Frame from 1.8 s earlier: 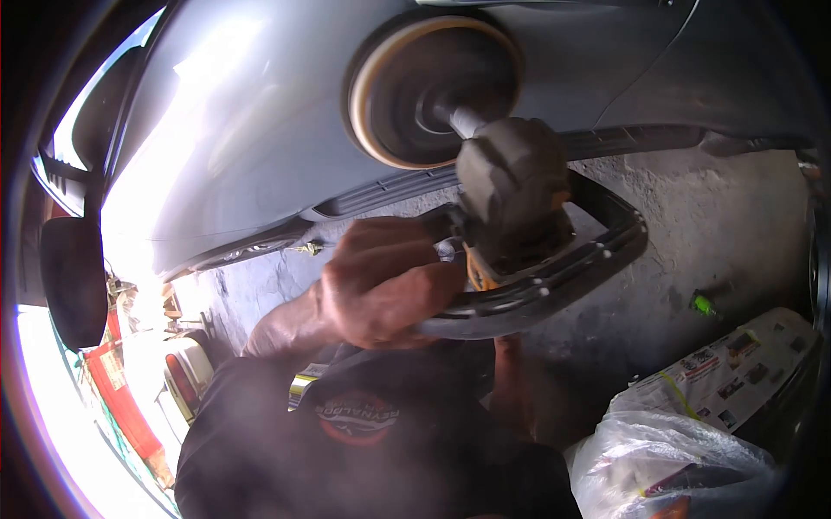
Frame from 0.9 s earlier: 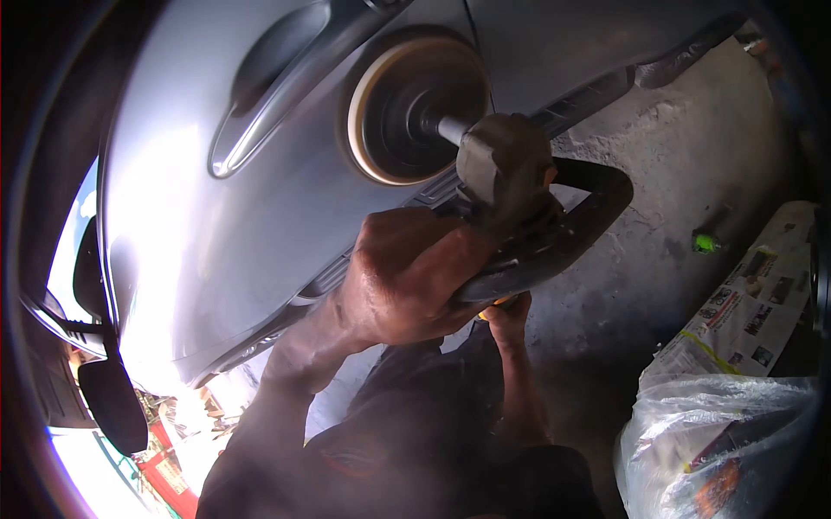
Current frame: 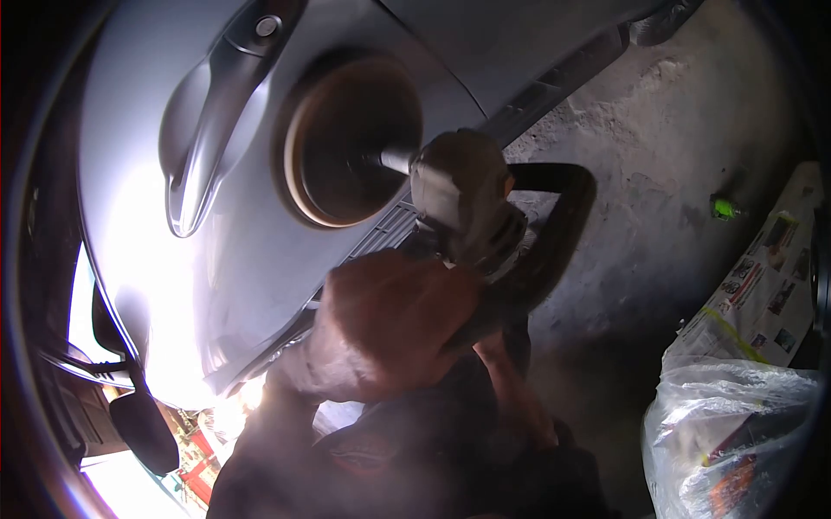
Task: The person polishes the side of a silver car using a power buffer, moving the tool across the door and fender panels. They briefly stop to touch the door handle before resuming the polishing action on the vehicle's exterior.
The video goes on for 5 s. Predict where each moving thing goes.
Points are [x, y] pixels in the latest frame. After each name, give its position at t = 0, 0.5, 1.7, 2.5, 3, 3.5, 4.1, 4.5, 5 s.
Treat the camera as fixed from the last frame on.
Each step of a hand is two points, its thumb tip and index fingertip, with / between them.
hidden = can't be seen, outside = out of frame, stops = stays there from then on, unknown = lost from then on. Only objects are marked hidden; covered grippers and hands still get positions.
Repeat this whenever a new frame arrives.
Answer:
yellow and black power buffer: [462, 197] [500, 179] [526, 196] [495, 217] [507, 209] [478, 240] [495, 221] [418, 284] [434, 269]
left hand: [467, 312]/[466, 281] [534, 216]/[545, 191] [567, 175]/[562, 170] [527, 190]/[522, 185] [547, 182]/[538, 177] [508, 219]/[504, 209] [533, 199]/[528, 194] [447, 260]/[445, 256] [463, 239]/[460, 232]
right hand: [457, 327]/[466, 274] [464, 295]/[467, 259] [518, 238]/[486, 236] [489, 259]/[468, 261] [506, 253]/[481, 256] [475, 291]/[449, 297] [485, 274]/[457, 275] [418, 324]/[394, 325] [429, 305]/[406, 310]

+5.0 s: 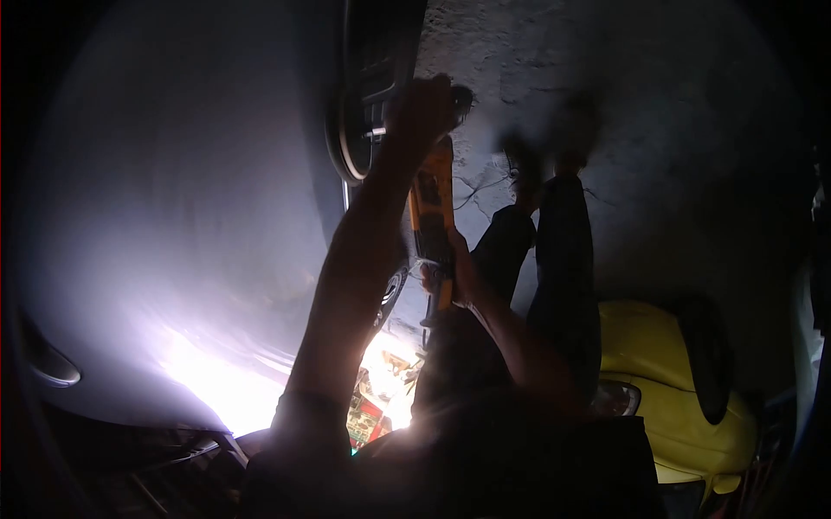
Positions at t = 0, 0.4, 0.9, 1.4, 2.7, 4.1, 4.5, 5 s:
yellow and black power buffer: [428, 169] [418, 211] [409, 248] [407, 283] [405, 267] [432, 50] [397, 171] [376, 287]

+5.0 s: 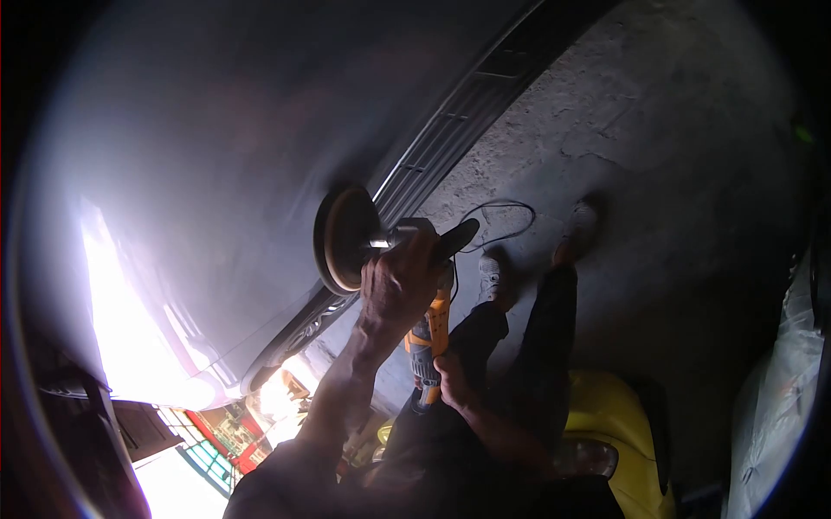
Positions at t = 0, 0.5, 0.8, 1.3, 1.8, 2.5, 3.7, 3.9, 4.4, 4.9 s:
yellow and black power buffer: [418, 266] [499, 187] [625, 92] [704, 25] [577, 127] [386, 310] [609, 26] outside outside hidden
left hand: [444, 255]/[435, 244] [554, 181]/[547, 157] [693, 64]/[683, 47] unknown
right hand: [438, 354]/[423, 353] [492, 318]/[481, 300] [611, 232]/[569, 223] [686, 120]/[643, 118] [571, 262]/[543, 250] [416, 382]/[415, 377] [587, 200]/[548, 183] [633, 151]/[588, 132] [615, 200]/[612, 125] [741, 65]/[688, 32]

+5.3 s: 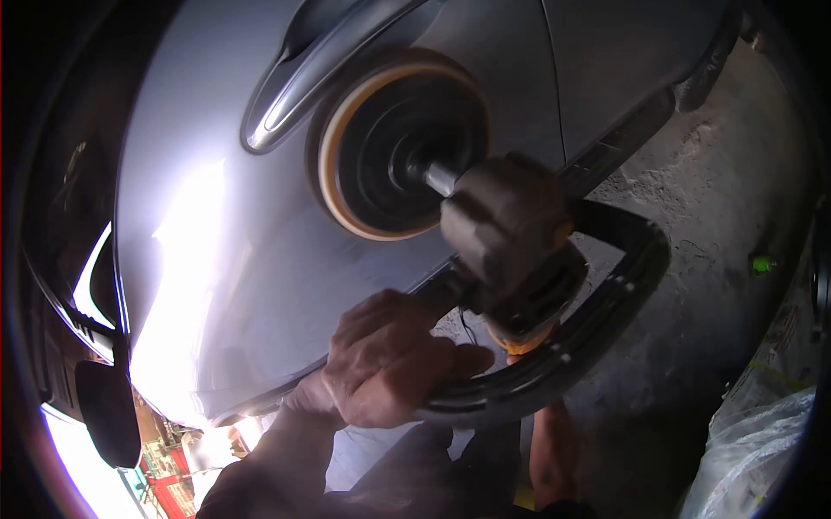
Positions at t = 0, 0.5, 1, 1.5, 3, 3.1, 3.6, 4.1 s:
yellow and black power buffer: [506, 234] [574, 168] [540, 202] [320, 380] [347, 372] [320, 390] [369, 355] [291, 409]
left hand: [479, 360]/[454, 345] [539, 294]/[570, 248] [467, 341]/[473, 314] [296, 448]/[272, 442] [305, 436]/[292, 428] [287, 448]/[273, 441] [299, 452]/[282, 436] [260, 473]/[248, 455]
right hand: [496, 348]/[516, 307] [523, 310]/[540, 273] [500, 345]/[524, 303] [377, 433]/[394, 390] [372, 434]/[394, 400] [357, 447]/[378, 408] [387, 419]/[412, 390] [328, 458]/[345, 425]

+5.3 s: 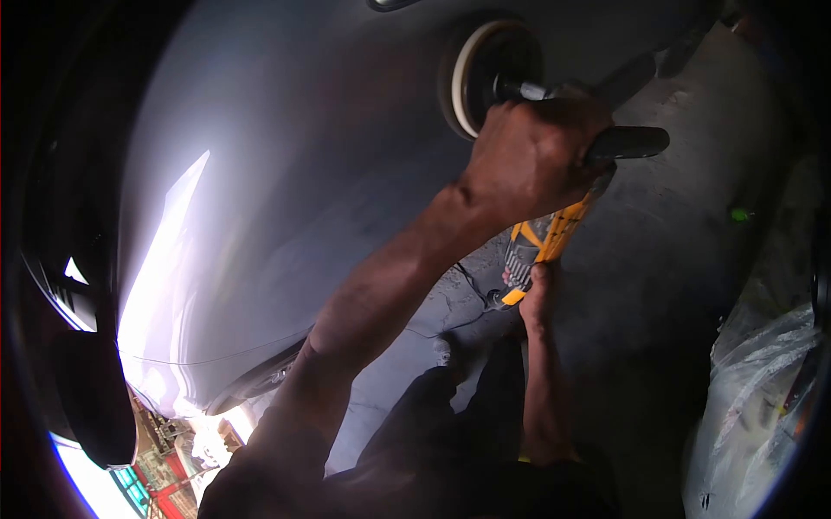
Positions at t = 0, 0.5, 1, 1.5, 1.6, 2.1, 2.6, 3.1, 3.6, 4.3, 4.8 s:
yellow and black power buffer: [561, 143] [463, 250] [449, 258] [546, 178] [527, 195] [409, 302] [494, 204] [597, 114] [510, 187] [361, 328] [415, 285]
left hand: [593, 165]/[598, 131] [473, 275]/[468, 262] [468, 274]/[463, 264] [589, 180]/[580, 172] [563, 196]/[563, 187] [426, 306]/[425, 306] [514, 220]/[514, 206] [650, 113]/[644, 102] [554, 196]/[553, 177] [367, 337]/[364, 327] [429, 286]/[428, 282]
right hand: [534, 266]/[530, 251] [454, 342]/[462, 316] [430, 346]/[432, 326] [519, 266]/[499, 259] [505, 281]/[489, 270] [411, 379]/[409, 361] [464, 307]/[467, 283] [564, 201]/[542, 191] [491, 284]/[479, 271] [364, 391]/[362, 381] [407, 347]/[401, 341]

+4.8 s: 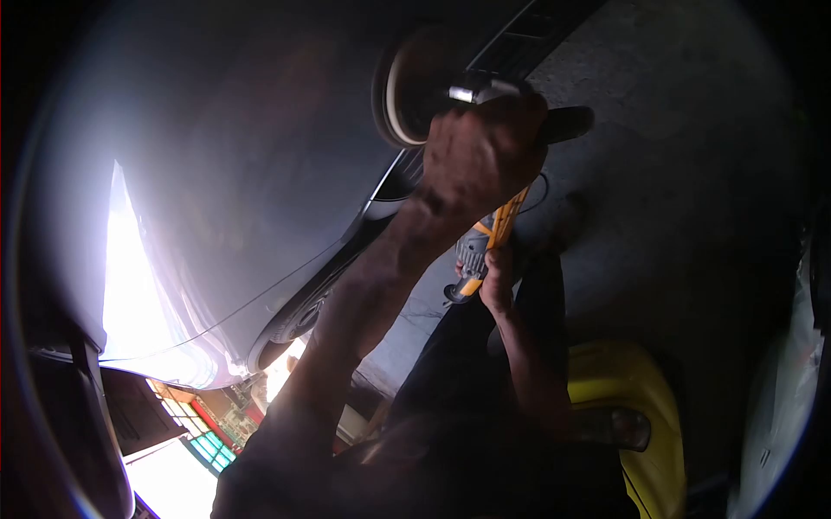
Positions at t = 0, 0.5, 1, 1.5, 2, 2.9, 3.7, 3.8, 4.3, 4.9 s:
yellow and black power buffer: [496, 143] [492, 158] [395, 272] [389, 268] [460, 220] [405, 269] [339, 333] [333, 345] [438, 258] [418, 275]
left hand: [534, 130]/[531, 123] [537, 147]/[522, 150] [396, 284]/[392, 279] [378, 311]/[380, 307] [480, 300]/[469, 293] [393, 367]/[380, 372] [329, 407]/[314, 414] [322, 411]/[309, 417] [398, 455]/[363, 482] [402, 418]/[375, 422]
right hand: [489, 248]/[475, 239] [501, 254]/[490, 243] [419, 336]/[416, 329] [416, 341]/[422, 325] [460, 303]/[451, 275] [425, 333]/[432, 301] [394, 375]/[399, 339] [390, 385]/[393, 351] [462, 328]/[475, 283] [453, 344]/[460, 311]

